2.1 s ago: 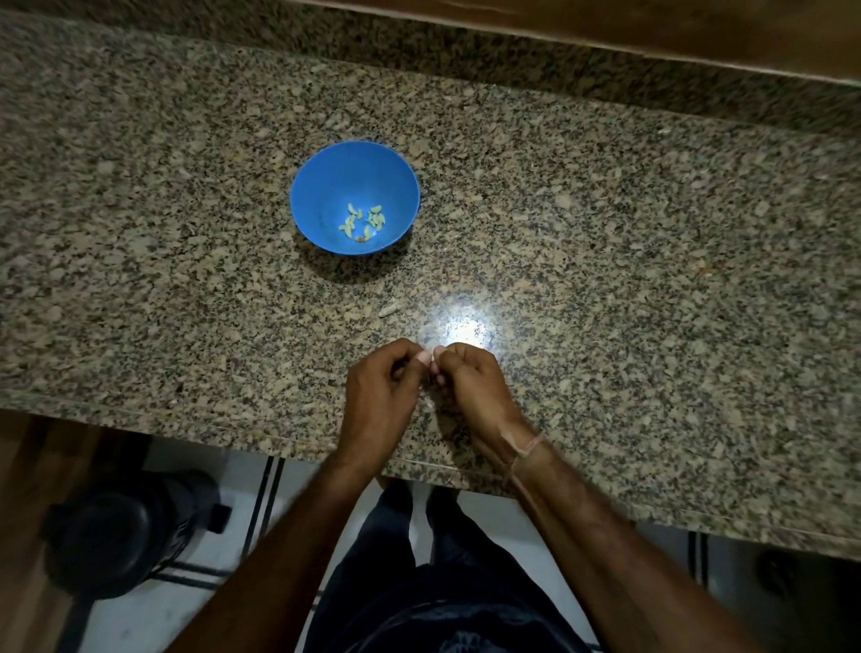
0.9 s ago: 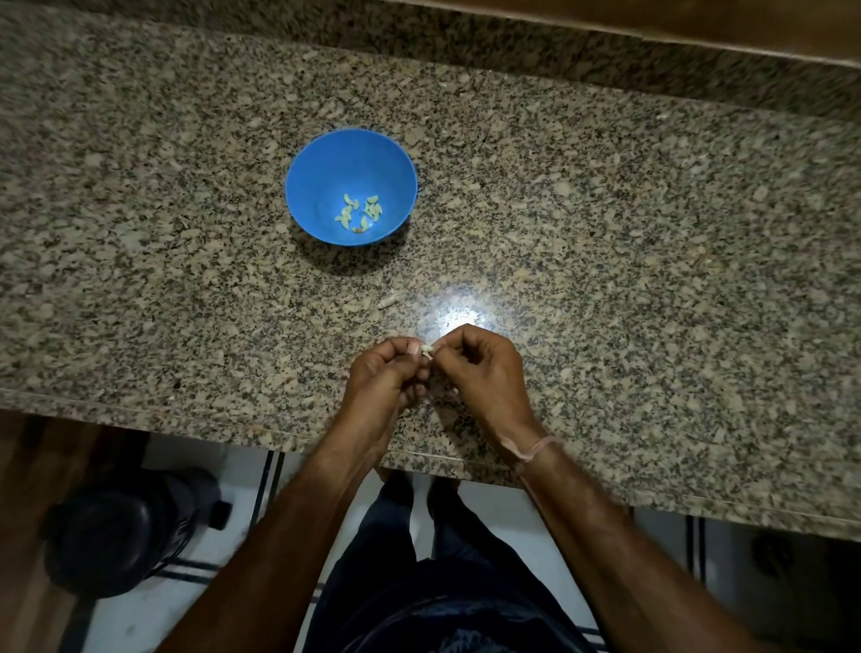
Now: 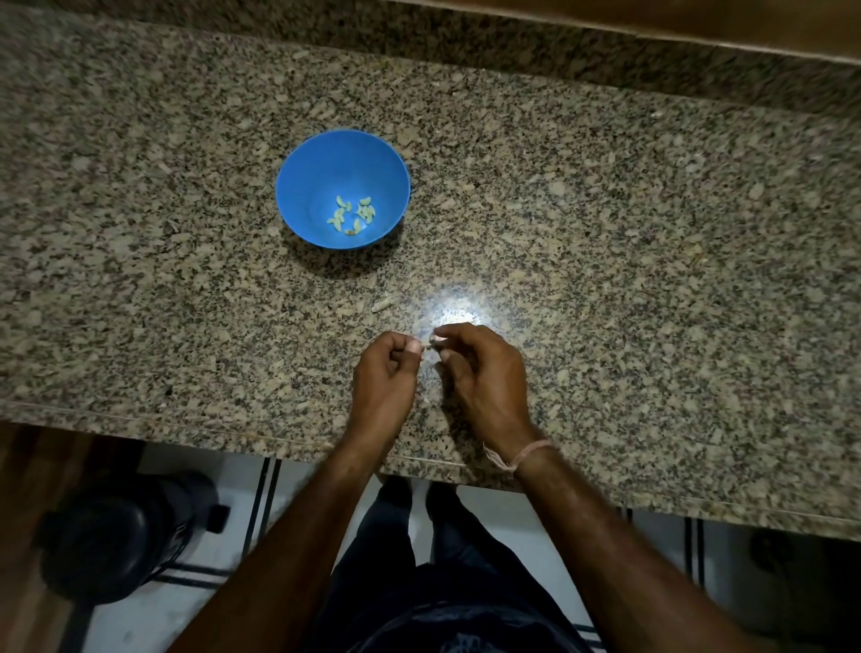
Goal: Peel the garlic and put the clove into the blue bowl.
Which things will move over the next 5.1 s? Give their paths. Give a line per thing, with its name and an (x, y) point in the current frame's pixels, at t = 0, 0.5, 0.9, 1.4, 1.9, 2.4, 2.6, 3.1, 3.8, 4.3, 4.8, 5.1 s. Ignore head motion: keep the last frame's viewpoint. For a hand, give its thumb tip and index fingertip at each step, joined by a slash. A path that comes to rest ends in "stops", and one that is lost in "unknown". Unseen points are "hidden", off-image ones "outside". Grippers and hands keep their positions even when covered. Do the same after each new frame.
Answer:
small garlic clove: (421, 346) (430, 340) (439, 340) (445, 338) (444, 341) (449, 339) (451, 340) (448, 339) (429, 343) (420, 344) (371, 341) (338, 338)
bits of papery garlic skin: hidden hidden hidden hidden hidden hidden hidden hidden hidden hidden (427, 350) (436, 323)
left hand: (414, 339)/(419, 349) (420, 333)/(426, 346) (431, 337)/(434, 349) (437, 334)/(436, 324) (440, 338)/(442, 343) (442, 337)/(450, 329) (447, 337)/(450, 334) (442, 337)/(447, 340) (421, 339)/(426, 343) (418, 340)/(419, 349) (366, 342)/(369, 340) (338, 359)/(326, 341)
right hand: (444, 351)/(436, 336) (440, 340)/(433, 341) (447, 331)/(440, 337) (451, 333)/(449, 341) (450, 339)/(448, 343) (456, 337)/(450, 352) (460, 332)/(453, 352) (454, 339)/(450, 340) (459, 346)/(456, 340) (457, 337)/(453, 352) (431, 344)/(425, 339) (434, 324)/(432, 319)

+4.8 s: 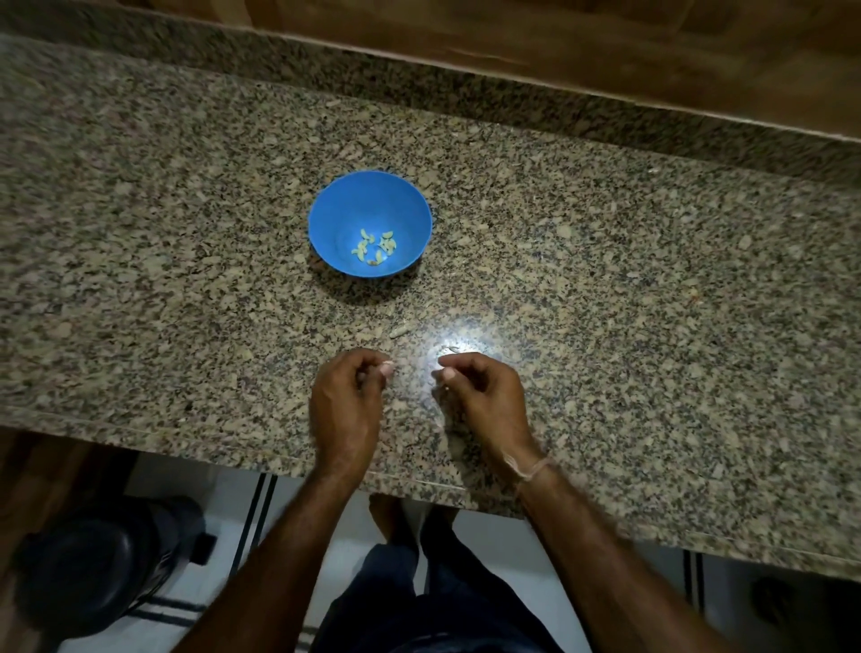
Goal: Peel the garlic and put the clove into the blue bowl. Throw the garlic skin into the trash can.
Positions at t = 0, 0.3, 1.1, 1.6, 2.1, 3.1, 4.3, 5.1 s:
small garlic clove: (390, 365) (357, 361) (357, 361) (357, 361) (357, 361) hidden hidden hidden
bits of papery garlic skin: (443, 376) (452, 350) (483, 390) (469, 385) (422, 389) (132, 552) (49, 595) (44, 581)
left hand: (386, 365)/(389, 363) (357, 381)/(346, 363) (424, 386)/(426, 391) (391, 397)/(402, 400) (411, 393)/(409, 395) (98, 579)/(88, 601) (37, 615)/(41, 614) (39, 580)/(45, 572)
right hand: (447, 370)/(441, 365) (450, 351)/(447, 346) (484, 394)/(479, 374) (475, 387)/(461, 364) (439, 393)/(424, 378) (158, 523)/(149, 547) (67, 576)/(55, 581) (29, 579)/(39, 585)

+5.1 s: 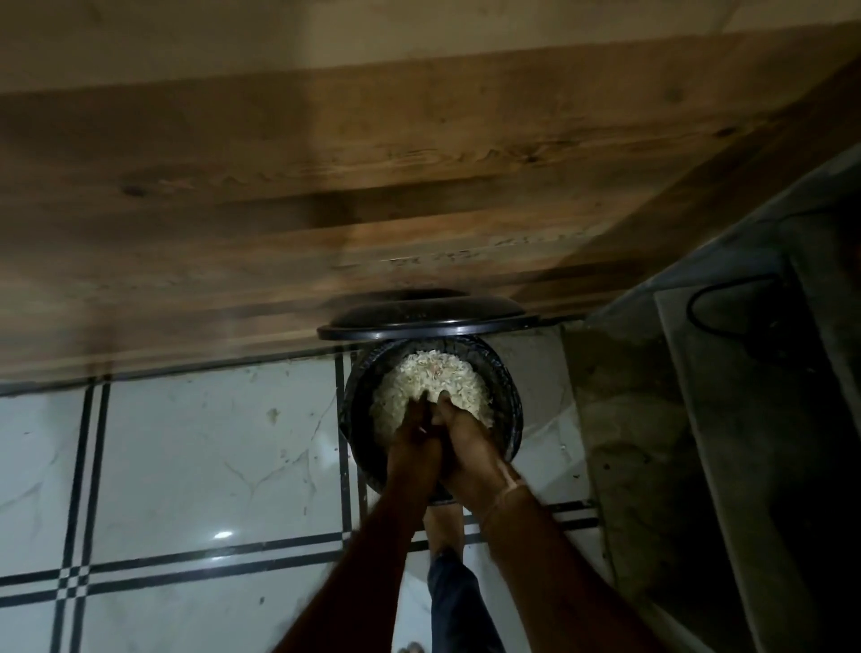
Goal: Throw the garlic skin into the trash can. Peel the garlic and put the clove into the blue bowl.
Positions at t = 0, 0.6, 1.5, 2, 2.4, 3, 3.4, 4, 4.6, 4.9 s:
left hand: (438, 414)/(437, 401) (486, 476)/(456, 426) unknown
right hand: (435, 399)/(420, 402) (534, 504)/(513, 462) unknown

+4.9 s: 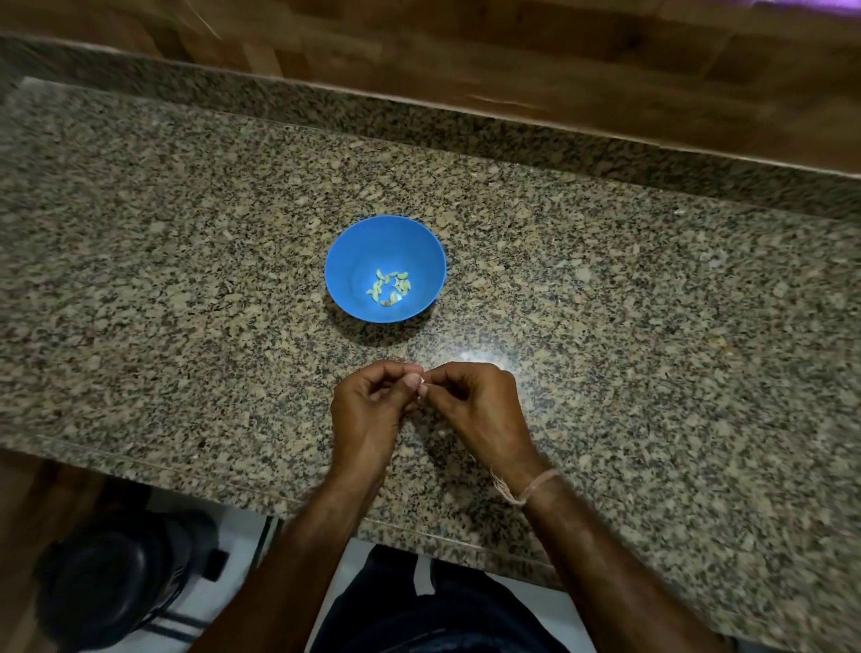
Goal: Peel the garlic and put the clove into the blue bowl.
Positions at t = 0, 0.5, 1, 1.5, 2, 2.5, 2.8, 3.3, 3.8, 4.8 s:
pale garlic clove: (422, 381) (429, 392) (435, 399) (430, 396) (442, 419) (454, 441) (453, 447) (443, 447) (432, 448) (453, 441)
left hand: (413, 378)/(418, 372) (422, 388)/(427, 385) (428, 396)/(433, 397) (423, 390)/(427, 389) (414, 381)/(413, 381) (398, 420)/(404, 419) (416, 449)/(410, 444) (416, 449)/(412, 447) (427, 437)/(429, 452) (448, 436)/(448, 443)
right hand: (420, 383)/(422, 384) (432, 394)/(431, 402) (437, 400)/(437, 409) (434, 396)/(431, 407) (450, 394)/(442, 396) (457, 445)/(453, 444) (465, 451)/(454, 452) (464, 448)/(451, 452) (433, 454)/(434, 462) (451, 440)/(453, 452)

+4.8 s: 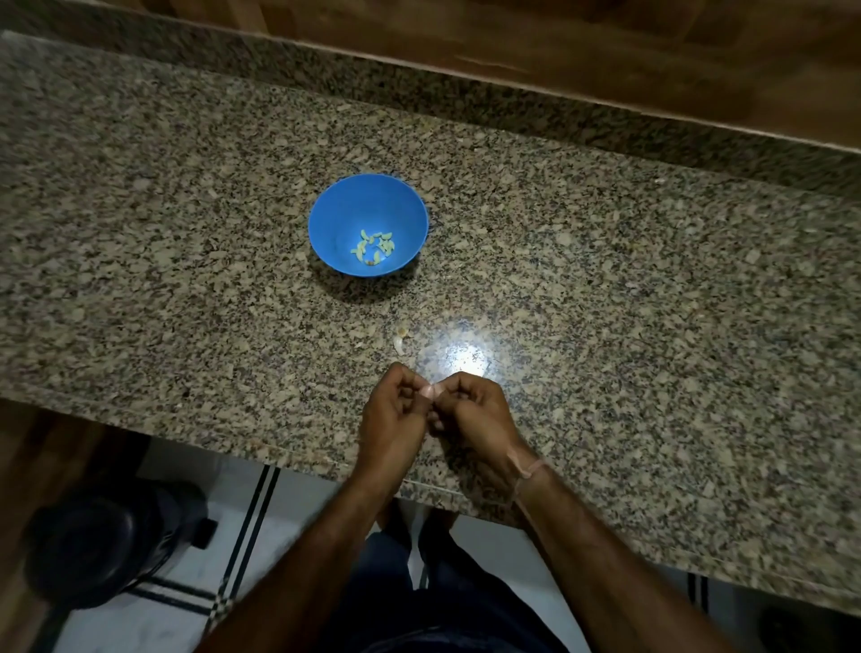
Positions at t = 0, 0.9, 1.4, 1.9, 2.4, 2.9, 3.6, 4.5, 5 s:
pale garlic clove: (432, 392) (443, 391) (446, 394) (443, 391) (443, 384) (447, 383) (450, 392) (444, 392) (438, 386)
left hand: (426, 386)/(426, 392) (437, 384)/(438, 386) (436, 386)/(437, 396) (429, 389)/(433, 397) (435, 374)/(438, 397) (434, 380)/(443, 403) (439, 381)/(438, 400) (432, 385)/(432, 404) (426, 377)/(424, 399)
right hand: (429, 391)/(431, 402) (446, 388)/(448, 396) (458, 389)/(455, 399) (449, 387)/(451, 400) (450, 380)/(454, 399) (455, 377)/(458, 400) (447, 396)/(453, 410) (449, 391)/(448, 413) (447, 383)/(444, 407)

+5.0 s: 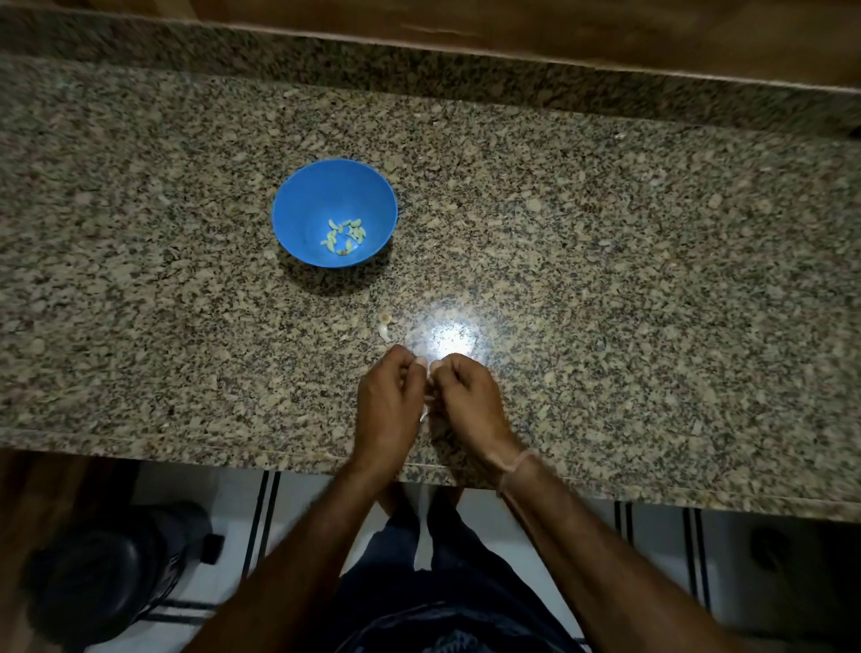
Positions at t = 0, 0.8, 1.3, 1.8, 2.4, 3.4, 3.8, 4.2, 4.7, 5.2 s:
left hand: (417, 360)/(418, 382) (416, 361)/(422, 380) (421, 365)/(420, 387) (419, 370)/(427, 373) (422, 361)/(426, 368) (418, 356)/(423, 371) (423, 355)/(425, 368) (420, 359)/(426, 363) (413, 353)/(420, 373) (415, 355)/(421, 378)
right hand: (438, 363)/(438, 387) (444, 372)/(437, 359) (437, 364)/(436, 387) (439, 368)/(431, 390) (430, 368)/(437, 374) (436, 364)/(438, 379) (439, 364)/(437, 366) (438, 362)/(437, 370) (444, 360)/(439, 361) (436, 363)/(443, 370)

